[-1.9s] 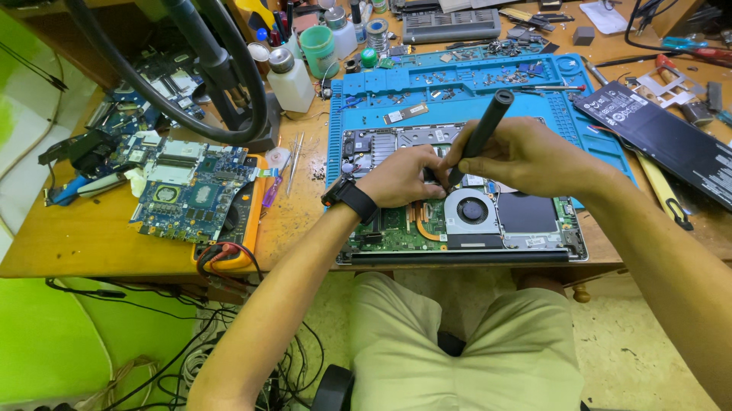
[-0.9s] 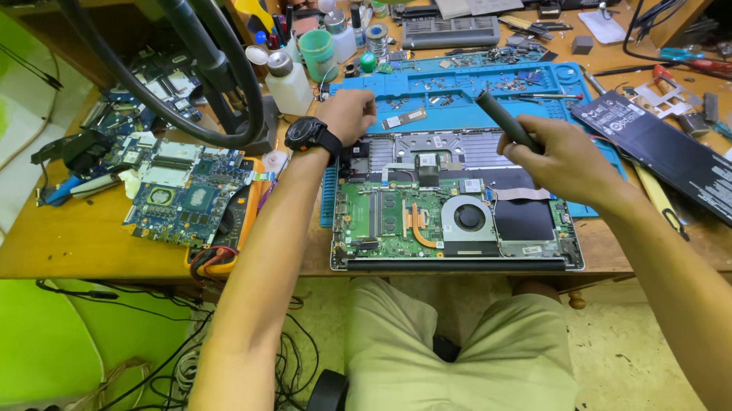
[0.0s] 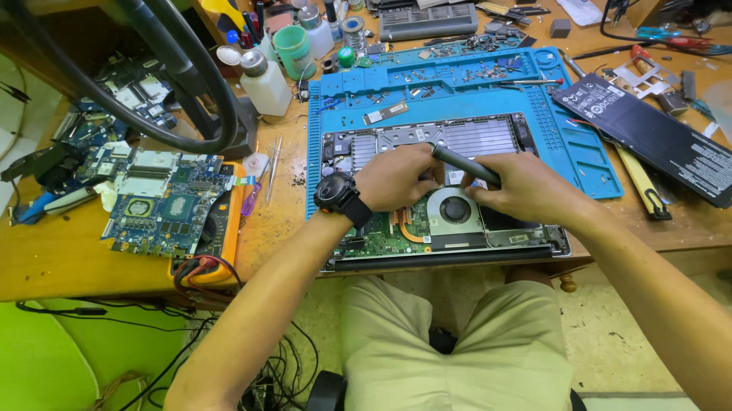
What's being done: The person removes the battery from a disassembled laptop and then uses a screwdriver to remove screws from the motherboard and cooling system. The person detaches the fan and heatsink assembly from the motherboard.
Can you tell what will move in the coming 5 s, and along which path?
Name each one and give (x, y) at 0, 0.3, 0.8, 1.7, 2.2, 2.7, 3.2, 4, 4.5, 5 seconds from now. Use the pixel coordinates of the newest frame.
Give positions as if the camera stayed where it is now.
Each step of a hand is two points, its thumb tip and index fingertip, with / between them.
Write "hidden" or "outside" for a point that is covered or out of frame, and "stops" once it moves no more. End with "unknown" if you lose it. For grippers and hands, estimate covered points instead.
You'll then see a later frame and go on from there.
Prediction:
dark grey electric screwdriver: (480, 172) (483, 188) (486, 167) (499, 153) (498, 152) (499, 154) (501, 151) (584, 79) (517, 88) (439, 161)
silver laptop cooling fan: (454, 211) (454, 212) (458, 206) (488, 184) (487, 183) (487, 184) (489, 184) (527, 96) (487, 119) (485, 120)
left hand: (439, 183)/(434, 181) (435, 182)/(434, 179) (437, 169)/(436, 170) (433, 184)/(433, 181) (435, 185)/(435, 181) (435, 186)/(432, 180) (435, 183)/(434, 179) (337, 193)/(351, 191) (312, 223)/(323, 228) (320, 220)/(330, 226)
right hand: (472, 194)/(469, 190) (465, 211)/(468, 197) (469, 185)/(468, 176) (486, 166)/(477, 167) (486, 166)/(477, 168) (487, 166)/(476, 167) (489, 167)/(477, 164) (540, 83)/(540, 77) (495, 105)/(504, 93) (434, 179)/(433, 173)

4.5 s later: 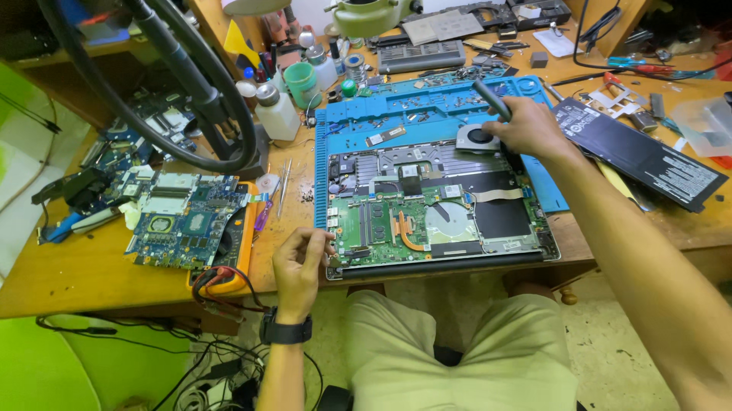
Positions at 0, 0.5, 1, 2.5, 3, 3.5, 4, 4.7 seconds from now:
dark grey electric screwdriver: (503, 111) (435, 175) (434, 174) (428, 159) (435, 147) (411, 171) (417, 171) (458, 130)
left hand: (321, 232)/(332, 237) (329, 229)/(338, 235) (397, 193)/(397, 190) (391, 185)/(398, 184) (382, 174)/(393, 158) (389, 186)/(390, 184) stops
right hand: (484, 125)/(492, 115) (432, 191)/(430, 187) (432, 191)/(434, 189) (422, 180)/(427, 183) (421, 162)/(424, 170) (410, 185)/(408, 181) (408, 189)/(410, 186) (448, 149)/(442, 149)

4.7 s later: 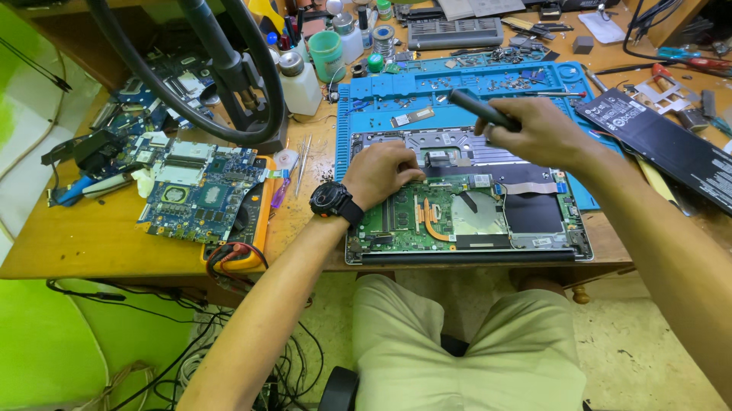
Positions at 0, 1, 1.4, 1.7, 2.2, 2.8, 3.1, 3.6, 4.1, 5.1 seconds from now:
dark grey electric screwdriver: (498, 118) (432, 172) (433, 173) (433, 172) (411, 162) (394, 144) (398, 164) (397, 165) (401, 217) (410, 287)
left hand: (420, 171)/(415, 171) (414, 169)/(413, 169) (414, 170)/(413, 171) (414, 167)/(413, 169) (367, 159)/(367, 159) (333, 202)/(337, 199) (332, 203)/(336, 201) (335, 204)/(338, 202) (335, 213)/(340, 205) (362, 243)/(359, 251)
right hand: (485, 137)/(478, 136) (438, 181)/(430, 172) (438, 182)/(433, 173) (438, 181)/(434, 173) (412, 177)/(401, 166) (393, 164)/(383, 157) (402, 177)/(391, 171) (407, 169)/(388, 164) (401, 231)/(388, 213) (403, 278)/(396, 257)

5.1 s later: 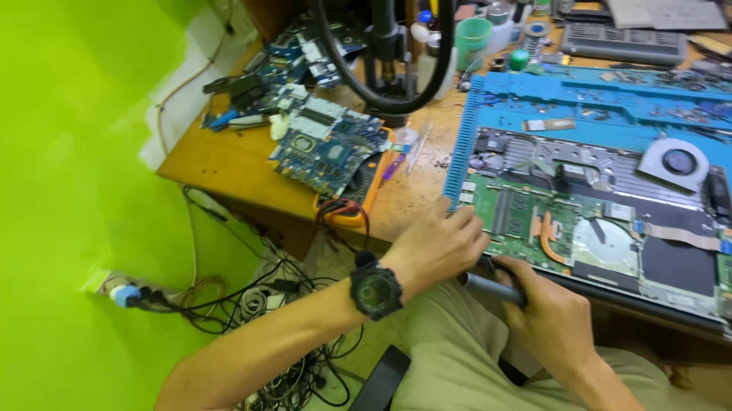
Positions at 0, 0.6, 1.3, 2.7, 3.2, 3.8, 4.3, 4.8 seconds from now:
dark grey electric screwdriver: (507, 293) (500, 298) (614, 329) outside outside outside outside outside
left hand: (472, 235)/(467, 241) (470, 235)/(464, 241) (461, 271)/(478, 232) (668, 335)/(667, 316) outside (723, 379)/outside (686, 393)/(687, 391) (643, 392)/(639, 384)
right hand: (501, 282)/(499, 259) (506, 279)/(495, 263) (591, 310)/(592, 289) outside outside outside outside (710, 407)/(702, 387)

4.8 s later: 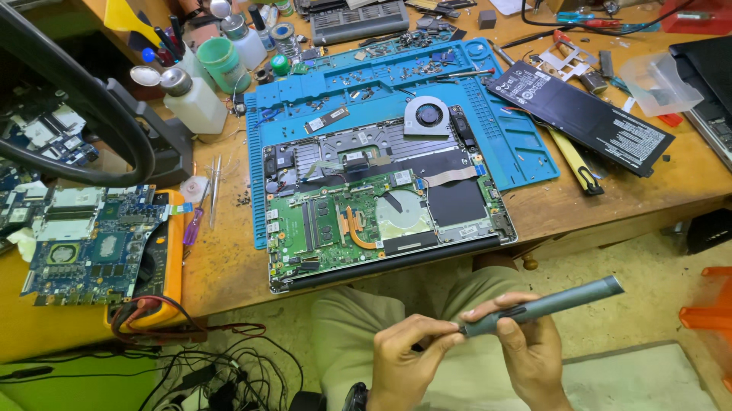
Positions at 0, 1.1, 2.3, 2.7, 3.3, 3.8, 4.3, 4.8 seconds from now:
dark grey electric screwdriver: (540, 307) (421, 159) (439, 132) (430, 125) (408, 115) (386, 87) (335, 34) (432, 67)
green laptop motherboard with copper heat pipe: (332, 224) (332, 224) (333, 219) (328, 217) (324, 213) (315, 202) (301, 182) (318, 146)
left hand: (463, 334)/(457, 330) (454, 367)/(456, 370) (467, 367)/(467, 372) (456, 364)/(457, 366) (290, 300)/(298, 287) (266, 230)/(260, 197) (256, 215)/(257, 178) (217, 193)/(224, 181)
right hand: (506, 320)/(500, 302) (419, 177)/(435, 179) (421, 161)/(418, 164) (410, 155)/(417, 157) (393, 141)/(390, 139) (369, 121)/(365, 110) (335, 77)/(320, 68) (426, 93)/(410, 113)

